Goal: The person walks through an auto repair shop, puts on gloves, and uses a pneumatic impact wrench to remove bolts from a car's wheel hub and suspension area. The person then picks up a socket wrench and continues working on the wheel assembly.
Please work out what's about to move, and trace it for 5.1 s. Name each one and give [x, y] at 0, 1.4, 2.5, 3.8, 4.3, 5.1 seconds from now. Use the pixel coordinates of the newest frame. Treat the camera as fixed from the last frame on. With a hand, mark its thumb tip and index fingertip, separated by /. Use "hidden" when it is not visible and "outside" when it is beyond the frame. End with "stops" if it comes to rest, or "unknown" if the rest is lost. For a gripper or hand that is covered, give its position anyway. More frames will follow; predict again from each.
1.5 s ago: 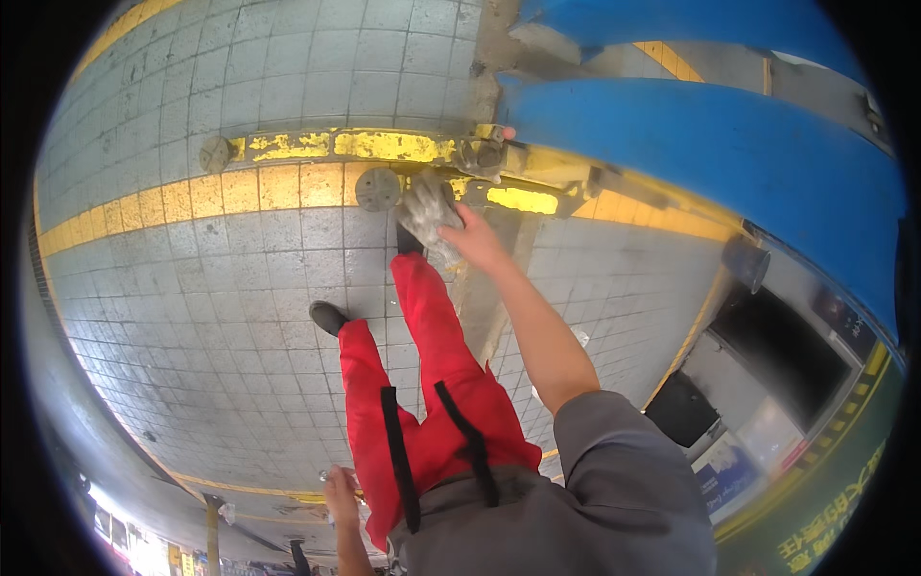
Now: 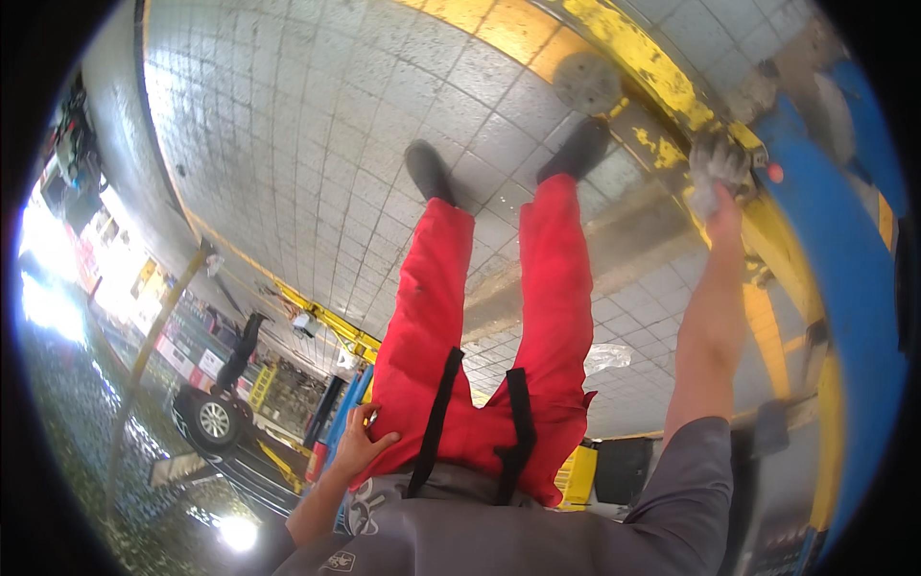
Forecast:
chrome ratchet wrench: [368, 418] [152, 418] hidden hidden hidden hidden
left hand: [392, 429]/[376, 407] [167, 431]/[143, 405] [51, 177]/[57, 166] unknown
right hand: [711, 181]/[710, 177] [124, 363]/[141, 362] unknown

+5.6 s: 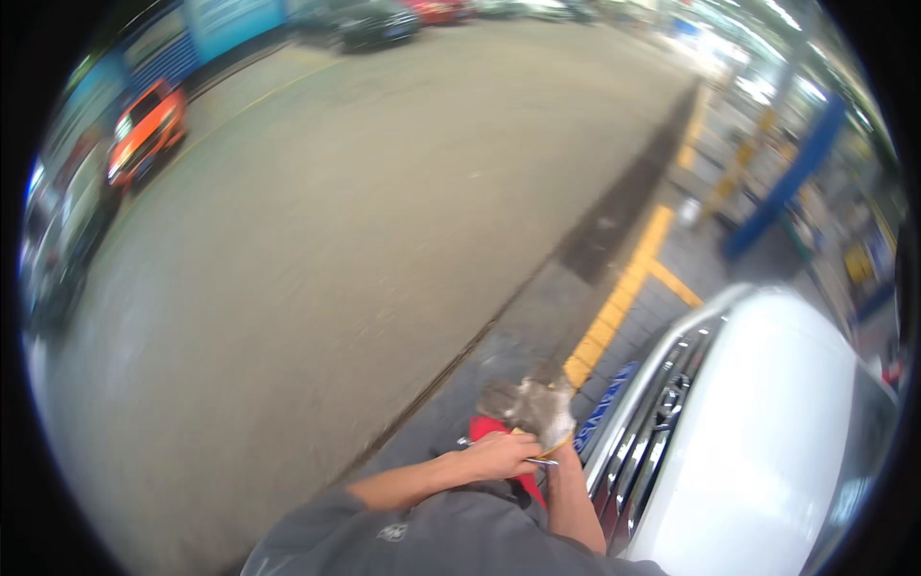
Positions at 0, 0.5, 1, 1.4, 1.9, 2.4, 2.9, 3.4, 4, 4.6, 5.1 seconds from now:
chrome ratchet wrench: [511, 454] [574, 244] [647, 203] [683, 196] [735, 197] [759, 232] [786, 233] [805, 270] [818, 279] [833, 293] [839, 298]
left hand: [532, 466]/[532, 458] [579, 257]/[578, 245] [650, 211]/[650, 211] [686, 204]/[684, 204] [735, 202]/[733, 202] [758, 234]/[757, 234] [789, 238]/[785, 239] [807, 270]/[802, 273] [821, 282]/[817, 282] [833, 293]/[830, 292] [838, 296]/[836, 295]
right hand: [546, 366]/[520, 362] [599, 263]/[589, 263] [657, 218]/[651, 218] [692, 217]/[690, 210] [739, 207]/[735, 207] [766, 233]/[762, 235] [793, 243]/[788, 243] [822, 267]/[812, 269] [828, 293]/[822, 299] [838, 289]/[832, 289] [840, 287]/[832, 287]

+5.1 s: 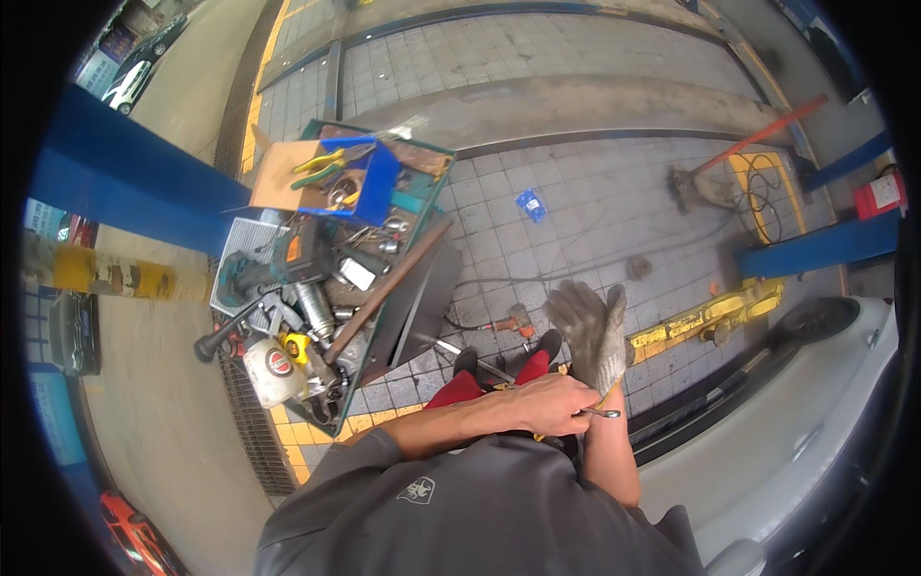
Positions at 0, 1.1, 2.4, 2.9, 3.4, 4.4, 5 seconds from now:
chrome ratchet wrench: [597, 412] [592, 329] [568, 354] [598, 347] [589, 345] [506, 394] [531, 390]
left hand: [584, 418]/[576, 410] [584, 355]/[585, 330] [543, 370]/[553, 336] [537, 369]/[546, 365] [495, 357]/[494, 343] [493, 371]/[497, 330] [534, 335]/[545, 326]
right hand: [616, 299]/[581, 279] [587, 320]/[575, 310] [552, 359]/[550, 347] [646, 313]/[572, 307] [568, 349]/[565, 346] [502, 395]/[511, 390] [517, 393]/[529, 393]

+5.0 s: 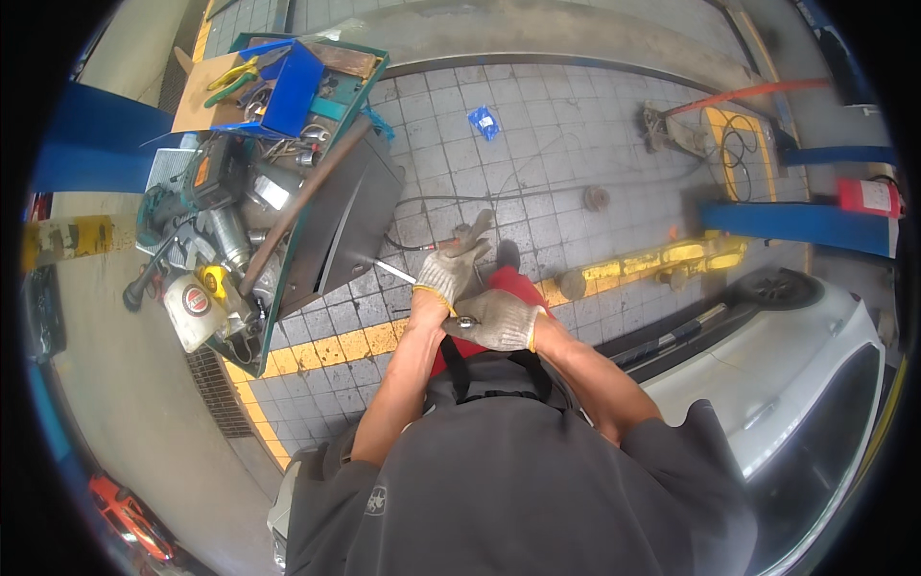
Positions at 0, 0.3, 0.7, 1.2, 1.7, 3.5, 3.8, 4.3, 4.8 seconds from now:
chrome ratchet wrench: [463, 323] [466, 307] [477, 291] [489, 267] [482, 272] [482, 269] [488, 268] [487, 267] [479, 264]
orange and grey pneumatic impact wrench: [463, 236] [463, 236] [463, 236] [463, 236] [463, 236] [463, 236] [463, 236] [482, 244] [485, 250]
metal socket extension bar: hidden [482, 277] [482, 277] [482, 277] [482, 277] [482, 277] [486, 284] [463, 247] [477, 241]
left hand: [470, 259]/[483, 250] [444, 255]/[475, 259] [474, 236]/[469, 232] [433, 264]/[428, 260] [431, 257]/[427, 252] [443, 251]/[435, 255] [482, 290]/[470, 292] [455, 266]/[453, 252] [470, 276]/[461, 274]
right hand: [446, 327]/[462, 326] [465, 313]/[468, 312] [473, 291]/[487, 304] [478, 260]/[475, 273] [470, 266]/[467, 277] [472, 261]/[472, 275] [477, 261]/[476, 273] [476, 259]/[475, 272] [473, 255]/[468, 266]

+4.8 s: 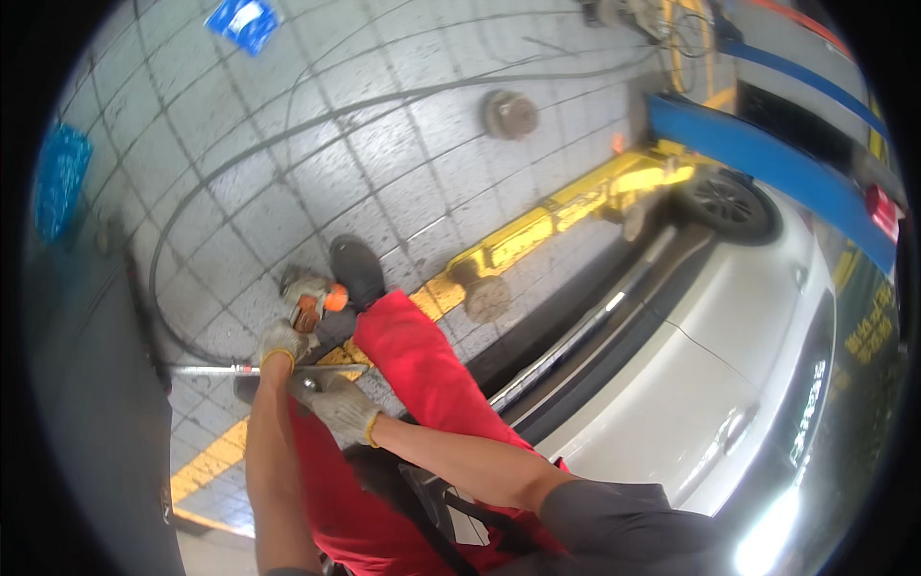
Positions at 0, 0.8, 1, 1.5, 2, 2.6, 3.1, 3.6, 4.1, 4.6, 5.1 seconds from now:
chrome ratchet wrench: [311, 384] [468, 516] [563, 387] hidden hidden hidden hidden hidden outside outside hidden
orange and grey pneumatic impact wrench: [309, 297] [348, 440] [470, 308] [610, 294] [607, 345] [519, 399] [455, 444] [486, 525] outside outside hidden
metal socket extension bar: [282, 366] outside hidden hidden hidden hidden hidden hidden hidden hidden hidden
round metal wheel hub: [509, 115] [509, 115] [509, 115] [509, 115] [509, 115] [509, 115] [494, 129] [641, 225] [755, 464] outside outside
left hand: [306, 338]/[289, 331] [431, 564]/[370, 529] unknown
right hand: [290, 384]/[293, 389] [363, 458]/[366, 460] [467, 361]/[477, 357] [595, 308]/[594, 313] [599, 365]/[594, 365] [496, 451]/[480, 442] [435, 472]/[427, 487] [469, 543]/[440, 562] outside outside unknown

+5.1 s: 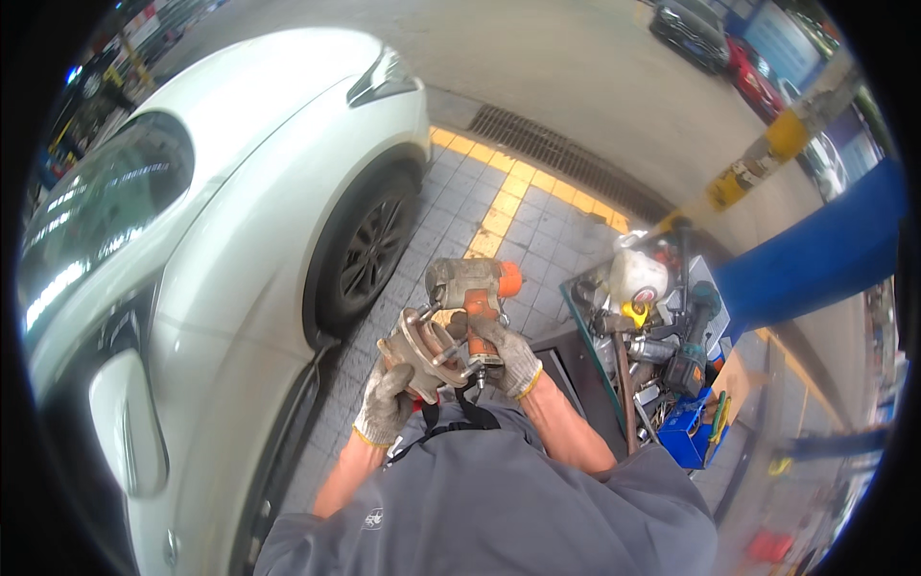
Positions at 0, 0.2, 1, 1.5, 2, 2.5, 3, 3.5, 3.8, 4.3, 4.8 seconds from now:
chrome ratchet wrench: [485, 361] [483, 300] [521, 134] [530, 86] hidden hidden hidden hidden hidden hidden hidden
orange and grey pneumatic impact wrench: [473, 288] [499, 231] [545, 103] [542, 66] [562, 59] [521, 74] [449, 31] [408, 23] [384, 14] [343, 9] [306, 15]
round metal wheel hub: [426, 350] [436, 266] [495, 89] [499, 48] [443, 15] [401, 8] [373, 60] [343, 50] [335, 43] [314, 47] [263, 45]
left hand: [402, 369]/[413, 334] [424, 283]/[426, 257] [493, 86]/[492, 91] [482, 38]/[497, 53] [424, 8]/[436, 20] [396, 6]/[395, 12] [373, 57]/[373, 61] [346, 44]/[332, 57] [337, 37]/[331, 47] [318, 41]/[312, 51] [265, 40]/[260, 49]
right hand: [476, 323]/[460, 318] [491, 256]/[475, 257] [529, 114]/[526, 118] [531, 73]/[529, 78] [551, 61]/[551, 67] [513, 76]/[516, 82] [448, 34]/[453, 37] [410, 23]/[415, 25] [386, 13]/[390, 15] [342, 9]/[347, 10] [307, 15]/[309, 15]

